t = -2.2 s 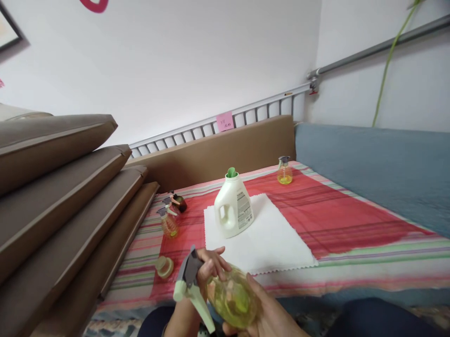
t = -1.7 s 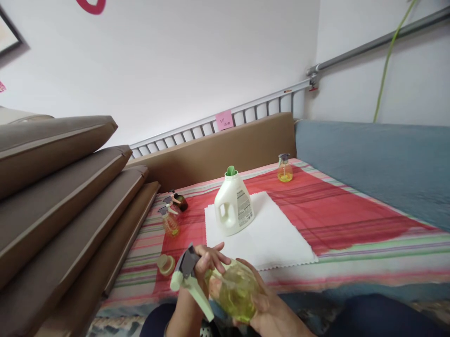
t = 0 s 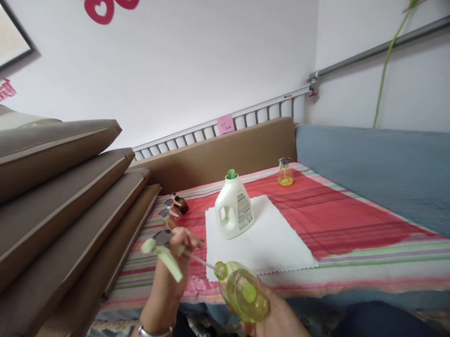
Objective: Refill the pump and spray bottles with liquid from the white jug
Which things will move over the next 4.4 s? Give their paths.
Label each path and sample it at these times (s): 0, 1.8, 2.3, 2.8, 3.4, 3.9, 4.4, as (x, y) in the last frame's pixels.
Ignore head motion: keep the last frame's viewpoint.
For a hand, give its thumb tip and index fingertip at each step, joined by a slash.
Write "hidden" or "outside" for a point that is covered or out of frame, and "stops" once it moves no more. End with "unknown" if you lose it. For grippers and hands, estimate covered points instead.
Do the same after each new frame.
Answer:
clear yellow-green spray bottle body: (245, 292) hidden hidden (330, 221) (311, 200) (306, 193) (305, 189)
grey and pale green trigger spray head: (163, 246) (217, 214) (222, 214) (218, 233) (224, 234) stops
white jug with green spout: (233, 207) (237, 208) (236, 209) (237, 237) stops
left hand: (195, 234)/(194, 248) (226, 207)/(221, 202) (226, 212)/(224, 204) (223, 234)/(225, 219) (225, 237)/(231, 219) stops

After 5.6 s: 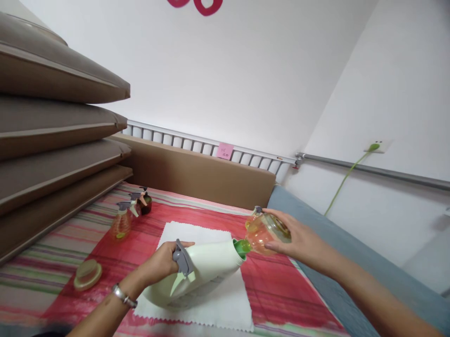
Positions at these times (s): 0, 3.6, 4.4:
clear yellow-green spray bottle body: (267, 232) (210, 312) (204, 310)
grey and pale green trigger spray head: (183, 263) (138, 234) (105, 243)
white jug with green spout: (197, 271) (210, 235) (210, 235)
left hand: (183, 268)/(197, 247) (151, 219)/(163, 215) (127, 226)/(144, 217)
right hand: (266, 239)/(262, 211) (228, 311)/(221, 298) (223, 304)/(211, 290)

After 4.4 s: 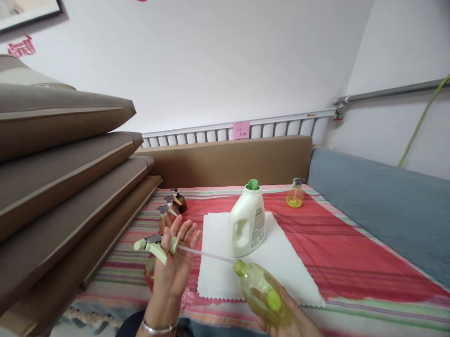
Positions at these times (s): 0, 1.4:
clear yellow-green spray bottle body: (262, 292) (254, 285)
grey and pale green trigger spray head: (155, 245) (193, 268)
left hand: (168, 228)/(179, 218) (209, 246)/(220, 238)
right hand: (281, 286)/(264, 273) (270, 295)/(268, 263)

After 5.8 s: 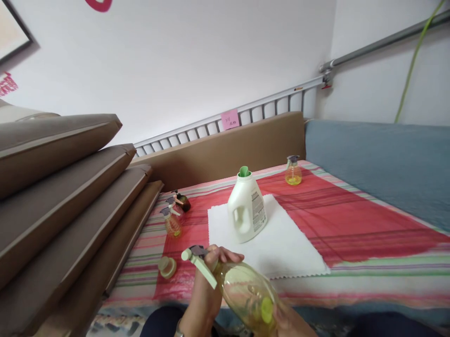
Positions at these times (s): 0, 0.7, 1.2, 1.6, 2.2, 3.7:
clear yellow-green spray bottle body: (248, 296) (242, 305) (239, 310) (239, 307) (244, 309) outside
grey and pale green trigger spray head: (198, 256) (189, 260) (184, 269) (185, 266) (190, 270) (191, 266)
left hand: (220, 248)/(224, 262) (212, 252)/(219, 260) (210, 258)/(216, 262) (209, 256)/(216, 257) (215, 261)/(222, 265) (213, 275)/(225, 291)
right hand: (274, 297)/(242, 292) (260, 292)/(234, 313) (256, 311)/(233, 303) (256, 329)/(241, 283) (261, 308)/(238, 309) (248, 296)/outside

